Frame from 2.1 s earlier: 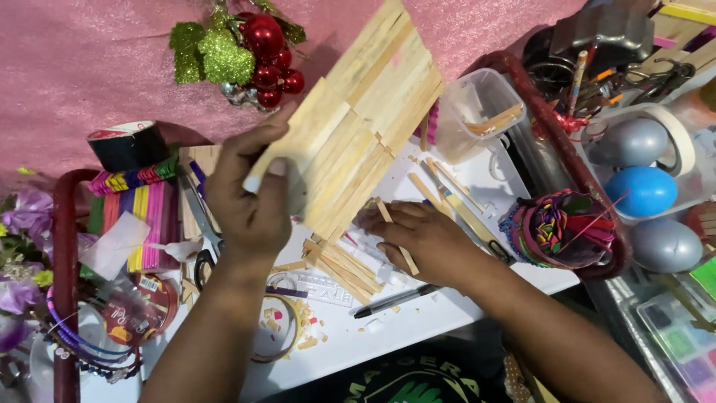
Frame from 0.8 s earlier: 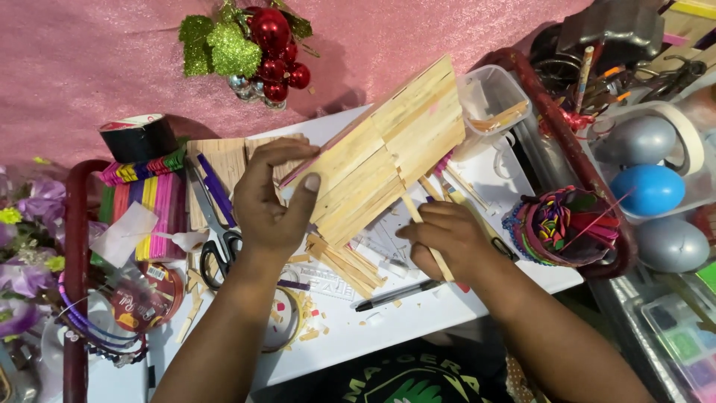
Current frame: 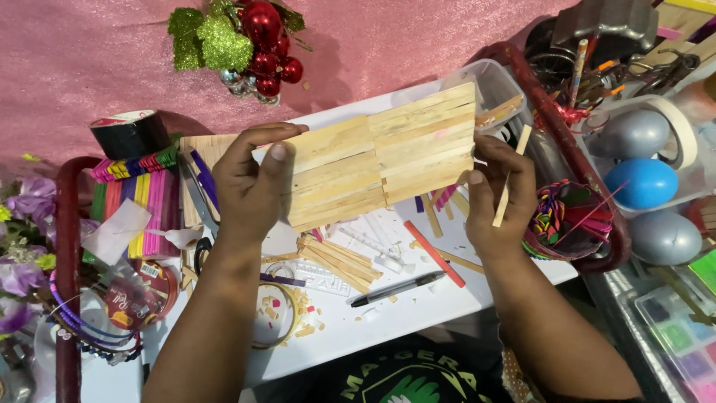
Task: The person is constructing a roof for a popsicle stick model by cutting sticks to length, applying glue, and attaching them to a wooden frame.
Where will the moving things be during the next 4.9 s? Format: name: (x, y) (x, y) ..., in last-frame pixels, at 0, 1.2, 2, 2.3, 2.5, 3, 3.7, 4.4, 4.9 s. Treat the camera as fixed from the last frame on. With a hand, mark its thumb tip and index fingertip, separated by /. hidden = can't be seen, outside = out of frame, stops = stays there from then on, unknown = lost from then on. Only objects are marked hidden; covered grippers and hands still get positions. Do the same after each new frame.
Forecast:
plain wooden popsicle stick: (511, 176) (507, 202) (357, 268) (356, 275) (356, 265) (351, 251) (354, 242) stops
left hand: (289, 148)/(298, 136) (245, 216)/(199, 165) (335, 288)/(314, 300) (324, 290)/(314, 296) (324, 286)/(318, 290) (311, 268)/(309, 274) (311, 267)/(312, 266) stops
right hand: (479, 172)/(489, 154) (493, 190)/(496, 169) (365, 258)/(371, 254) (365, 276)/(355, 256) (361, 268)/(356, 255) (367, 246)/(357, 239) (371, 235)/(359, 229) (371, 238)/(365, 234) (376, 235)/(370, 227)

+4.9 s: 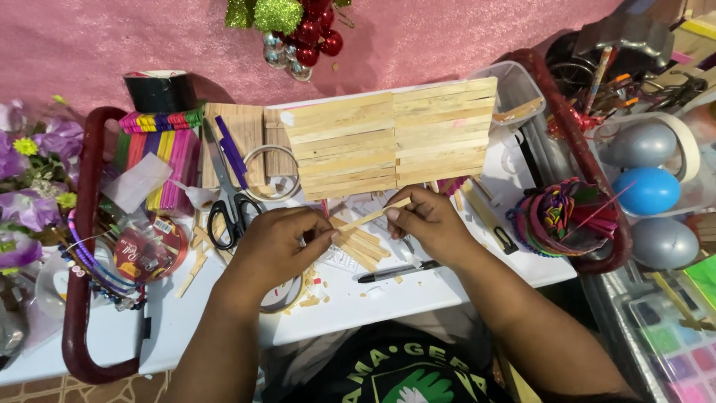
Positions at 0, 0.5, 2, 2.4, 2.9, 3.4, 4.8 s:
plain wooden popsicle stick: (374, 215) (376, 213) (353, 190) stops
left hand: (329, 235)/(330, 237) (331, 233)/(334, 234) (324, 209)/(307, 209) stops
right hand: (390, 213)/(385, 206) (387, 213)/(381, 208) (375, 196)/(370, 191) stops

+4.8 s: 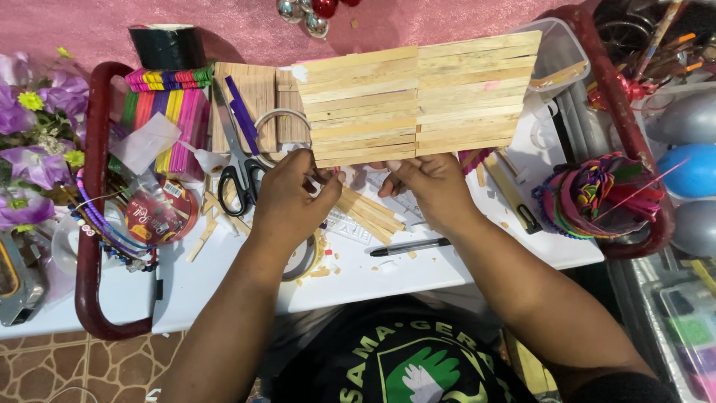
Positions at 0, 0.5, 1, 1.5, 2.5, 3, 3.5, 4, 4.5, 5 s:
popsicle stick house model with pink walls: (417, 101) (417, 93) (412, 75) (409, 67) (414, 70) (412, 66) (416, 74) (422, 80) (423, 84) (404, 83)
plain wooden popsicle stick: (369, 159) (368, 152) (379, 136) (377, 128) (378, 129) (379, 130) (378, 135) (387, 127) (394, 118) (387, 106)
left hand: (334, 179)/(319, 181) (334, 171)/(320, 176) (331, 161)/(319, 156) (327, 152)/(318, 143) (332, 153)/(319, 140) (336, 156)/(315, 140) (331, 160)/(314, 154) (334, 166)/(318, 153) (345, 177)/(324, 150) (346, 182)/(326, 156)
right hand: (392, 163)/(388, 162) (392, 156)/(388, 157) (387, 142)/(383, 138) (383, 132)/(381, 131) (384, 136)/(384, 135) (385, 136)/(381, 128) (383, 143)/(377, 128) (394, 137)/(387, 121) (400, 123)/(394, 113) (395, 114)/(389, 101)

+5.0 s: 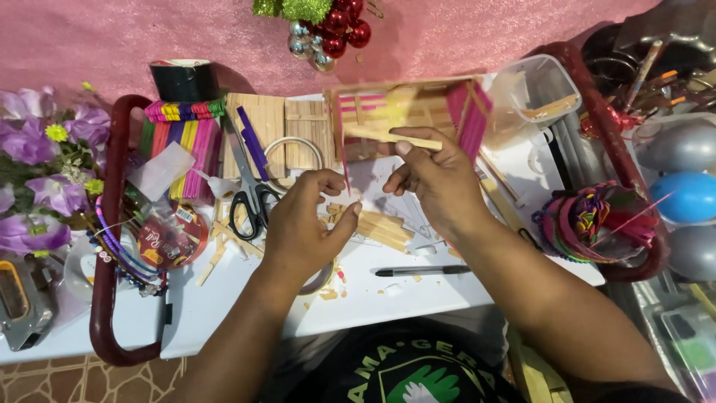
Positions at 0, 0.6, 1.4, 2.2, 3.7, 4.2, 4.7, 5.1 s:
popsicle stick house model with pink walls: (409, 118) (405, 114) (425, 126) (417, 157) (417, 157) (417, 157) (419, 155) (422, 149)
plain wooden popsicle stick: (393, 138) (522, 109) (530, 104) (550, 152) (167, 287) (272, 153) (320, 137) (313, 123)
small white glue bottle with long nozzle: (220, 186) (220, 186) (220, 186) hidden hidden (477, 97) (545, 135) (570, 144)
left hand: (354, 209)/(335, 185) (361, 162)/(350, 104) (341, 149)/(355, 122) (258, 177)/(265, 163) (177, 288)/(196, 280) (325, 186)/(296, 147) (350, 156)/(326, 158) (338, 133)/(334, 128)
right hand: (401, 146)/(395, 133) (529, 106)/(516, 85) (522, 125)/(522, 103) (568, 199)/(548, 193) (178, 195)/(205, 189) (458, 86)/(451, 90) (525, 132)/(519, 144) (554, 139)/(541, 142)

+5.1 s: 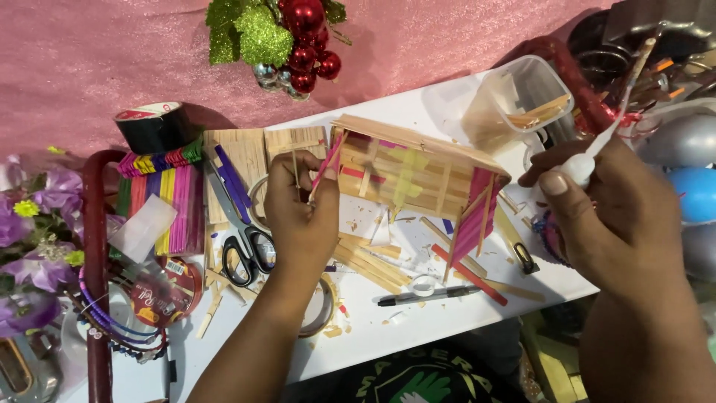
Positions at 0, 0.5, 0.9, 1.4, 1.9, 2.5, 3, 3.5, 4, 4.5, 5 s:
popsicle stick house model with pink walls: (414, 181) (421, 200) (422, 205) (419, 219) (419, 215) (419, 215) (428, 219) (414, 234) (402, 226) (404, 216) (394, 205)
plain wooden popsicle stick: (295, 170) (282, 144) (293, 137) (303, 130) (290, 142) (387, 172) (408, 192) (380, 203) (366, 207) (373, 213) (373, 203)
small white glue bottle with long nozzle: (573, 174) (599, 176) (551, 166) (491, 186) (481, 177) (470, 153) (468, 160) (474, 163) (467, 169) (461, 170) (460, 170)
left hand: (323, 176)/(319, 171) (318, 154)/(310, 149) (330, 158)/(304, 161) (338, 160)/(311, 156) (309, 138)/(321, 135) (384, 194)/(396, 184) (405, 217)/(416, 181) (369, 231)/(386, 206) (366, 211)/(371, 208) (380, 206)/(367, 195) (381, 198)/(371, 204)
right hand: (555, 174)/(540, 172) (584, 174)/(570, 171) (541, 164)/(528, 179) (479, 184)/(466, 178) (470, 173)/(454, 170) (467, 132)/(450, 140) (466, 134)/(446, 142) (475, 134)/(452, 149) (470, 143)/(453, 159) (462, 150)/(446, 169) (464, 153)/(449, 172)

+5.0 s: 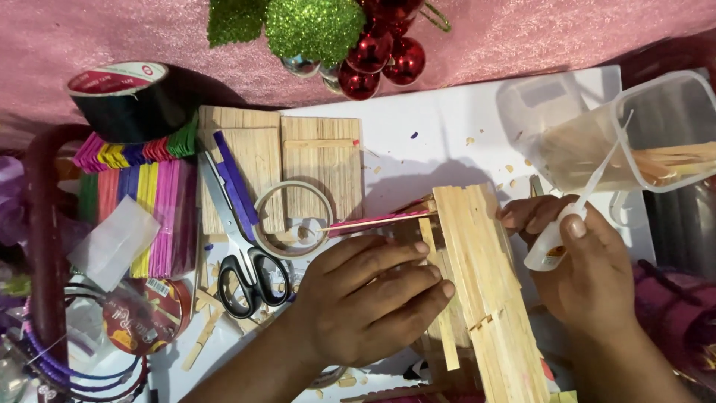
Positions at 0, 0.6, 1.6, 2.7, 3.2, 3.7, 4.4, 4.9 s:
left hand: (450, 285)/(438, 300) (448, 277)/(437, 297) (453, 276)/(440, 292) (452, 280)/(442, 294) (448, 272)/(439, 290) (453, 271)/(441, 283) (448, 276)/(441, 288) (449, 275)/(441, 281)

